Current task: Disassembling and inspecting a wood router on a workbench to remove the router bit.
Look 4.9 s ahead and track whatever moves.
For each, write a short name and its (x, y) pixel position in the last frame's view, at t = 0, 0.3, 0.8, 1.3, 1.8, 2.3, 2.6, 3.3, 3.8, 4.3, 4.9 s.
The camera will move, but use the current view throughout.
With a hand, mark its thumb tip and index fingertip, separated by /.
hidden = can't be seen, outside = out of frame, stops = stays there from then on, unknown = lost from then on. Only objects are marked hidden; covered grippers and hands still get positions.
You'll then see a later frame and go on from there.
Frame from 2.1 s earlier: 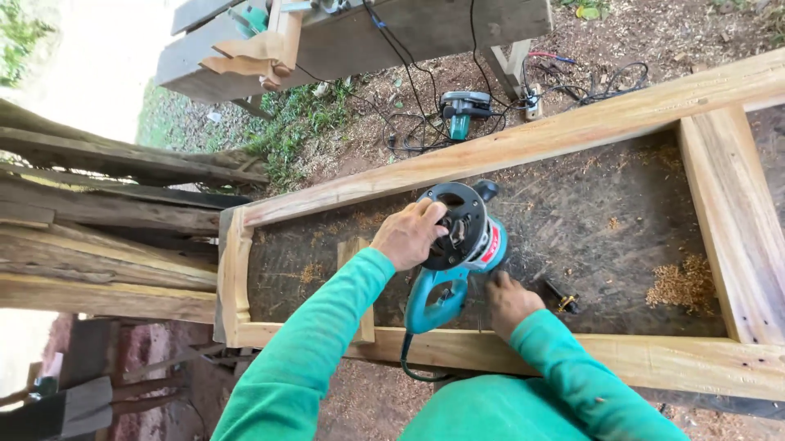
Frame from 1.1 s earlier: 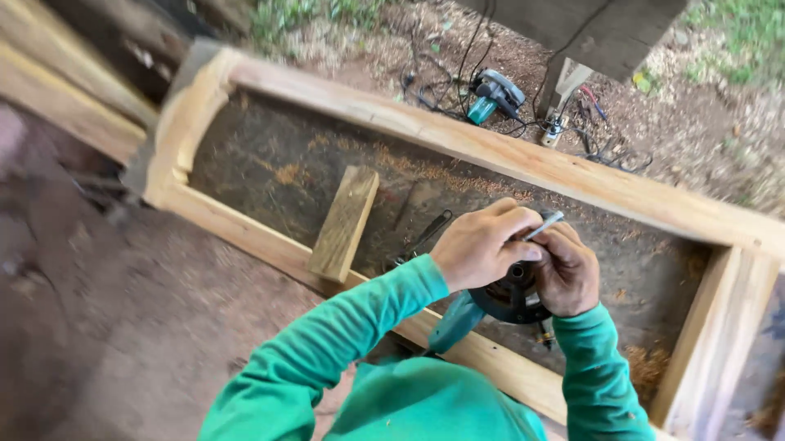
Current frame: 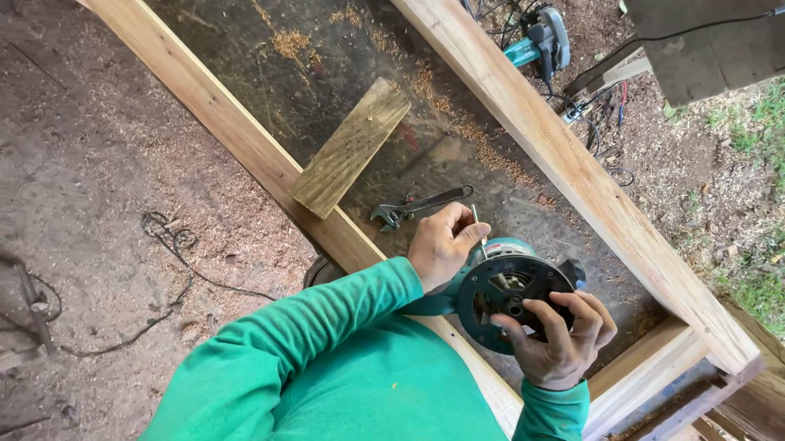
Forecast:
teal wood router with black round base: (510, 300) (511, 296) (522, 295) (524, 279) (524, 305) (525, 306) (525, 298) (514, 297) (519, 303) stops
bent metal locking rod: (480, 230) (481, 231) (498, 244) (505, 227) (480, 241) (511, 245) (509, 237) (510, 237) (515, 243) stops
adjustable wrench: (417, 206) (417, 206) (417, 206) (417, 206) (417, 206) (428, 213) (414, 237) hidden hidden (419, 197) (480, 313)
left hand: (483, 229)/(475, 230) (488, 242)/(482, 244) (477, 241)/(486, 258) (482, 243)/(491, 244) (490, 254)/(495, 251) (429, 205)/(419, 185) (411, 208)/(425, 211) (421, 230)/(423, 217) (399, 234)/(405, 216) (406, 216)/(435, 205) (441, 326)/(483, 304)
right hand: (489, 316)/(529, 306) (491, 305)/(527, 301) (508, 300)/(537, 296) (518, 283)/(555, 277) (535, 276)/(520, 236) (546, 274)/(540, 238) (535, 272)/(525, 236) (530, 262)/(524, 230) (537, 268)/(530, 236) (538, 269)/(530, 239) (543, 268)/(531, 236)

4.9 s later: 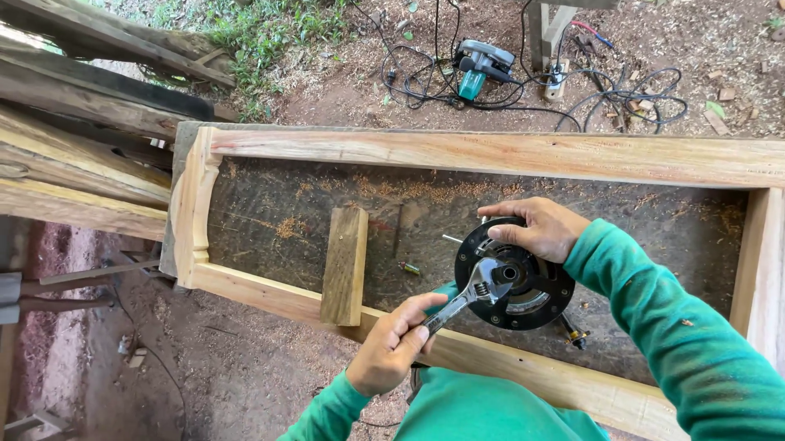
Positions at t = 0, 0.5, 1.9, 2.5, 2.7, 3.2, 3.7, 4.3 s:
teal wood router with black round base: (510, 274) (509, 273) (495, 265) (482, 275) (487, 276) stops
bent metal locking rod: (467, 234) (469, 229) (455, 224) hidden hidden hidden (437, 233) (436, 237)
adjustable wrench: (454, 306) (475, 313) (426, 203) (441, 194) (444, 195) (446, 195) (428, 308) (441, 300)
left hand: (421, 335)/(445, 299) (459, 348)/(476, 338) (438, 226)/(438, 233) (450, 217)/(442, 230) (454, 217)/(446, 231) (454, 214)/(447, 223) (405, 325)/(408, 338) (425, 313)/(422, 330)
right hand: (498, 235)/(479, 218) (499, 233)/(486, 211) (476, 229)/(464, 212) (467, 240)/(457, 216) (469, 239)/(457, 215) (467, 237)/(450, 210) (455, 236)/(430, 213) (446, 246)/(421, 233)

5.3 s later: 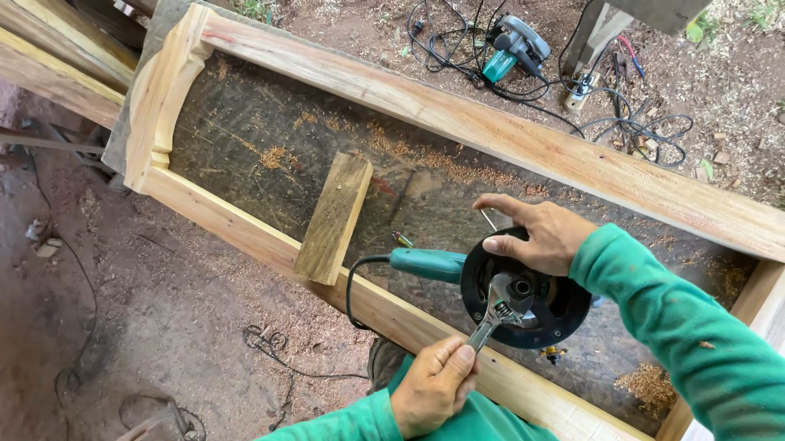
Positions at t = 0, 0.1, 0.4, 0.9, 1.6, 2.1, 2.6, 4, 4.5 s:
teal wood router with black round base: (522, 288) (522, 287) (516, 286) (518, 291) (515, 289) (514, 290) (505, 289) (511, 282) (504, 280)
adjustable wrench: (486, 328) (487, 333) (521, 351) (450, 323) (566, 348) (445, 316) (559, 343) (444, 303) (553, 332)
left hand: (470, 350)/(474, 373) (476, 355)/(481, 376) (532, 379)/(547, 386) (431, 340)/(425, 366) (600, 362)/(622, 377) (428, 329)/(416, 355) (596, 360)/(621, 376) (428, 316)/(413, 346) (604, 363)/(624, 382)
right hand: (493, 242)/(479, 206) (496, 239)/(482, 203) (501, 233)/(496, 196) (504, 239)/(498, 201) (502, 240)/(497, 202) (501, 240)/(496, 201) (495, 241)/(491, 203) (490, 234)/(490, 195) (495, 233)/(489, 195)

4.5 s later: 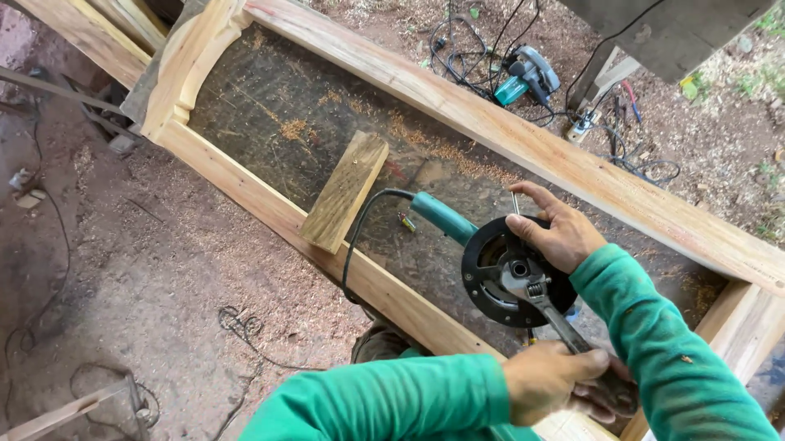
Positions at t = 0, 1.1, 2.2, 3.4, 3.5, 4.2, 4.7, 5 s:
adjustable wrench: (558, 323) (501, 317) (414, 295) hidden hidden hidden hidden hidden
left hand: (604, 355)/(622, 376) (486, 365)/(482, 376) (399, 309)/(388, 305) (526, 272)/(513, 253) (523, 270)/(507, 253) (522, 278)/(503, 252) (518, 281)/(524, 248) (520, 278)/(498, 247)

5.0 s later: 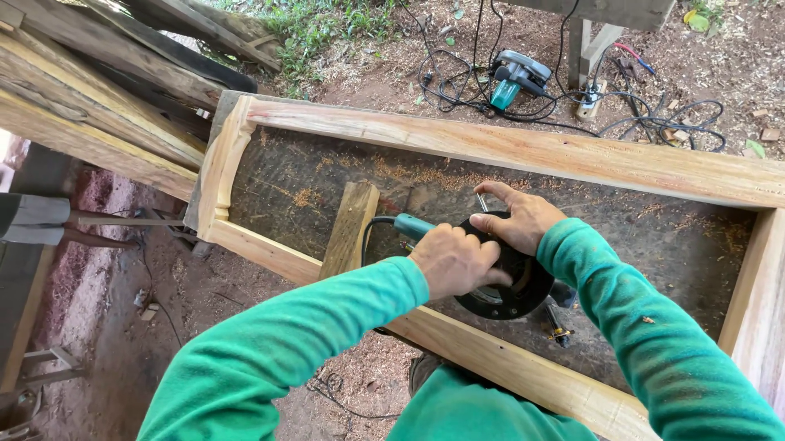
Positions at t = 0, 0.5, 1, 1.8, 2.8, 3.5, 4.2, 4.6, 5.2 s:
teal wood router with black round base: (502, 267) (503, 269) (502, 267) (498, 266) (491, 262) (494, 268) (499, 270) (488, 279) (491, 275)
yellow router bit: (559, 331) (559, 331) (559, 331) (559, 331) (542, 362) (470, 258) (486, 255) hidden hidden
left hand: (504, 276)/(478, 254) (503, 275)/(497, 251) (508, 277)/(494, 250) (506, 281)/(492, 250) (540, 373)/(549, 348) (482, 263)/(478, 251) (504, 258)/(490, 229) (561, 230)/(546, 160) (573, 235)/(570, 163)

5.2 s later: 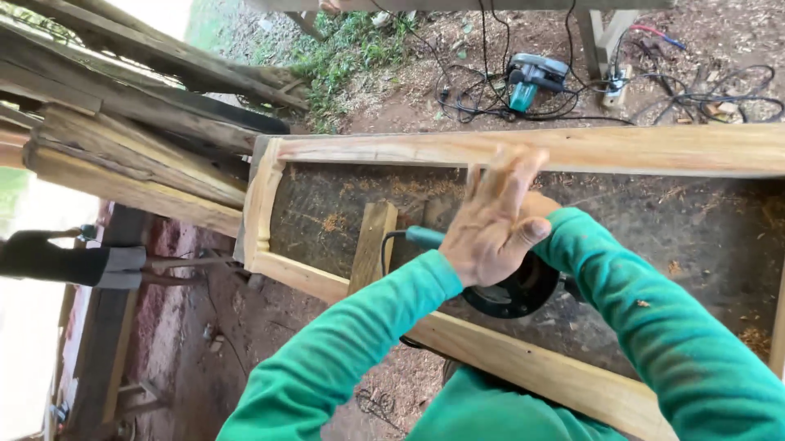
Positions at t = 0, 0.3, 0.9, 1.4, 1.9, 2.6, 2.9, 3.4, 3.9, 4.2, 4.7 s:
teal wood router with black round base: (505, 272) (505, 270) (508, 268) (505, 271) (503, 270) (505, 280) (496, 277) (495, 280) (498, 287) stops
bent metal locking rod: hidden hidden (481, 206) (478, 209) (475, 207) (475, 217) (472, 214) (473, 216) (472, 222) stops
yellow router bit: hidden hidden (496, 263) (476, 262) (477, 262) (476, 277) (470, 270) (462, 266) (471, 280) (468, 275) (469, 281)
left hand: (552, 229)/(543, 153) (563, 227)/(559, 153) (520, 280)/(500, 232) (497, 263)/(485, 255) (498, 267)/(489, 266) (492, 289)/(484, 277) (486, 277)/(478, 272) (470, 268)/(472, 265) (481, 289)/(479, 282) (478, 282)/(478, 276) (478, 285)/(475, 283)
right hand: (486, 221)/(475, 194) (492, 218)/(474, 191) (472, 231)/(477, 197) (475, 230)/(474, 198) (472, 230)/(473, 197) (471, 241)/(473, 206) (467, 238)/(471, 204) (467, 239)/(470, 207) (464, 248)/(469, 212) stops

